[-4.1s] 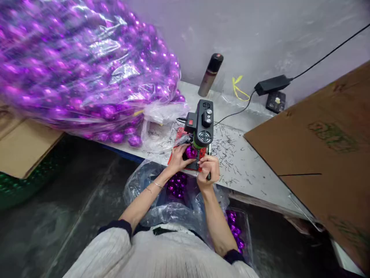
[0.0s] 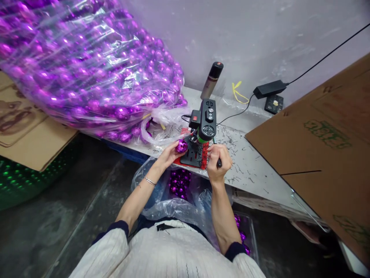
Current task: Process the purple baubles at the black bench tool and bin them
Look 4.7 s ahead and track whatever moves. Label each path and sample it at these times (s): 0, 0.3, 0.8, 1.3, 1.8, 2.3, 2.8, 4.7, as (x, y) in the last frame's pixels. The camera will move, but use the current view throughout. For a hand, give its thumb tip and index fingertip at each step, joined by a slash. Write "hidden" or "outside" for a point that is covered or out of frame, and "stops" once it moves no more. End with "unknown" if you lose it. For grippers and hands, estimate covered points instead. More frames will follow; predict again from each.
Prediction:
shiny purple bauble: (182, 147) (184, 145) (188, 145) (192, 150) (194, 151) (194, 151) (194, 151) hidden
black drill press lever: (219, 162) (223, 157) (223, 158) (220, 162) (218, 163) (213, 168) (210, 169) (213, 165)
large clear bag of purple baubles: (94, 73) (94, 73) (94, 73) (94, 73) (94, 73) (94, 73) (94, 73) (77, 47)
left hand: (179, 142)/(181, 142) (184, 142)/(182, 139) (193, 149)/(187, 140) (195, 156)/(191, 145) (199, 156)/(195, 145) (198, 156)/(194, 145) (198, 156)/(194, 146) (161, 123)/(161, 117)
right hand: (215, 150)/(208, 157) (218, 144)/(210, 152) (217, 145)/(210, 153) (215, 149)/(208, 154) (214, 151)/(207, 155) (208, 156)/(203, 160) (206, 160)/(202, 162) (210, 154)/(203, 162)

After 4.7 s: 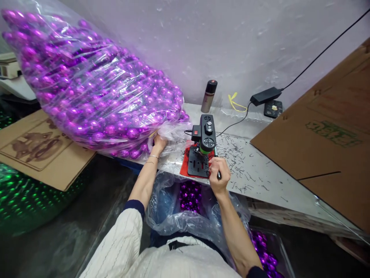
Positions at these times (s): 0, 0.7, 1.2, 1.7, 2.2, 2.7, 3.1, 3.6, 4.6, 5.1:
shiny purple bauble: hidden (177, 153) (187, 161) (188, 160) (195, 159) (199, 163) (199, 160) (201, 161) (200, 161) (197, 176)
black drill press lever: (219, 175) (219, 174) (219, 175) (223, 172) (222, 173) (222, 173) (221, 174) (218, 177) (212, 178) (223, 172)
large clear bag of purple baubles: (103, 91) (129, 104) stops
left hand: (167, 138)/(167, 132) (175, 149)/(179, 150) (183, 157)/(188, 157) (187, 158)/(188, 161) (200, 162)/(196, 155) (204, 169)/(199, 157) (205, 164)/(197, 152) (205, 167)/(199, 155) (205, 166)/(199, 155) (201, 184)/(197, 167)
right hand: (215, 164)/(209, 171) (214, 164)/(209, 169) (214, 164)/(210, 169) (216, 160)/(211, 166) (215, 161)/(210, 167) (215, 162)/(210, 166) (215, 162)/(210, 167) (214, 168)/(209, 171) (211, 170)/(207, 174) (218, 159)/(212, 167)

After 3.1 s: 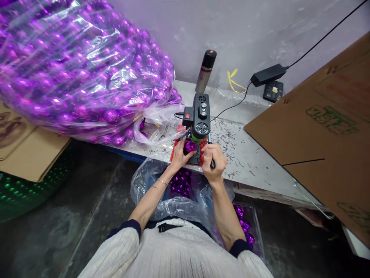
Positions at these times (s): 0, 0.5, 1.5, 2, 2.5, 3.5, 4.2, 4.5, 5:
shiny purple bauble: (190, 147) (192, 148) (191, 147) (187, 163) hidden hidden hidden hidden hidden
shiny purple bauble: hidden hidden hidden hidden hidden hidden hidden (172, 141) (174, 149)
black drill press lever: (212, 164) (209, 166) (202, 167) (214, 161) (211, 163) stops
large clear bag of purple baubles: (88, 73) (88, 73) (88, 73) (88, 73) (37, 45) (58, 52) (91, 73) stops
left hand: (196, 151)/(189, 138) (195, 153)/(190, 141) (196, 152)/(191, 141) (191, 170)/(188, 154) (148, 113)/(150, 111) (166, 118)/(163, 116) (184, 139)/(183, 128) (173, 147)/(174, 135) (178, 151)/(172, 141)
right hand: (207, 151)/(201, 156) (205, 156)/(199, 160) (201, 159)/(197, 162) (210, 148)/(203, 156) (207, 152)/(200, 158) stops

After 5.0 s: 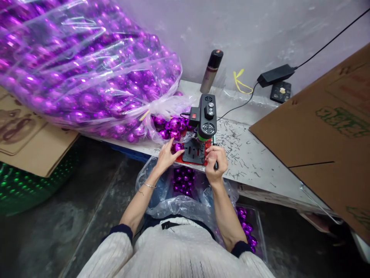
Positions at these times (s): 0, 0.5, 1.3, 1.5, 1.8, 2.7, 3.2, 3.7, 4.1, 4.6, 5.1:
shiny purple bauble: (178, 148) (183, 147) (196, 147) (196, 147) (196, 149) (196, 155) hidden hidden hidden hidden hidden
shiny purple bauble: hidden hidden hidden hidden hidden hidden (177, 125) (193, 148) (196, 146) stops
black drill press lever: (216, 164) (224, 158) (221, 162) (216, 165) (213, 167) (223, 158) (218, 162) (227, 156) (227, 157) (225, 160) (213, 167)
left hand: (183, 151)/(177, 140) (184, 146)/(181, 139) (199, 154)/(194, 141) (199, 154)/(194, 141) unknown
right hand: (212, 153)/(205, 159) (218, 145)/(211, 153) (215, 150)/(209, 155) (211, 154)/(205, 158) (210, 158)/(204, 159) (218, 144)/(210, 154) (215, 150)/(207, 157) (221, 140)/(212, 149) (220, 142)/(212, 150) (218, 146)/(210, 152) (209, 158)/(204, 160)

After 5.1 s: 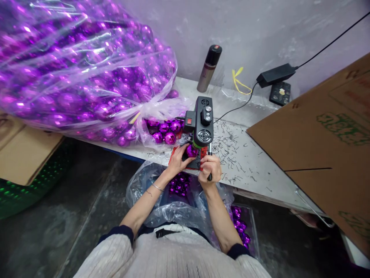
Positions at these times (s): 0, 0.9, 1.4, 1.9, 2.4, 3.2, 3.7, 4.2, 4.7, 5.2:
shiny purple bauble: (193, 151) (188, 179) hidden hidden hidden hidden hidden hidden hidden hidden
shiny purple bauble: (169, 138) (169, 138) (176, 137) (189, 151) (192, 151) (192, 151) (189, 163) hidden hidden hidden
shiny purple bauble: hidden hidden hidden (157, 138) (157, 138) (157, 138) (157, 138) (160, 136) (179, 151) (187, 150)
black drill press lever: (209, 176) (216, 173) (223, 168) (223, 169) (221, 171) (202, 174) (217, 173) stops
left hand: (194, 159)/(190, 145) (182, 160)/(178, 148) (179, 141)/(174, 129) (192, 156)/(186, 145) (194, 158)/(190, 144) (194, 158)/(190, 144) (191, 172)/(186, 151) (160, 141)/(164, 131) (185, 154)/(179, 141) (191, 155)/(185, 141)
right hand: (205, 166)/(200, 168) (213, 158)/(205, 166) (217, 153)/(208, 162) (216, 152)/(209, 162) (214, 156)/(207, 164) (204, 166)/(198, 170) (215, 156)/(206, 165) (211, 160)/(204, 167) stops

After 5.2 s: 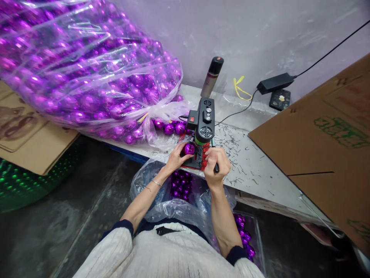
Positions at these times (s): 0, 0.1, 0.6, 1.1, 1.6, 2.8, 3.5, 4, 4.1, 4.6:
shiny purple bauble: (189, 150) (187, 147) (190, 150) (193, 151) (194, 151) (190, 164) hidden hidden hidden hidden
shiny purple bauble: hidden hidden hidden hidden hidden (165, 129) (169, 128) (181, 144) (184, 148) (192, 151)
left hand: (193, 155)/(188, 142) (188, 152)/(184, 141) (192, 152)/(188, 143) (196, 157)/(192, 145) (198, 157)/(193, 144) (193, 173)/(187, 154) (174, 125)/(168, 121) (178, 141)/(180, 136) (185, 146)/(183, 138) (196, 157)/(191, 144)

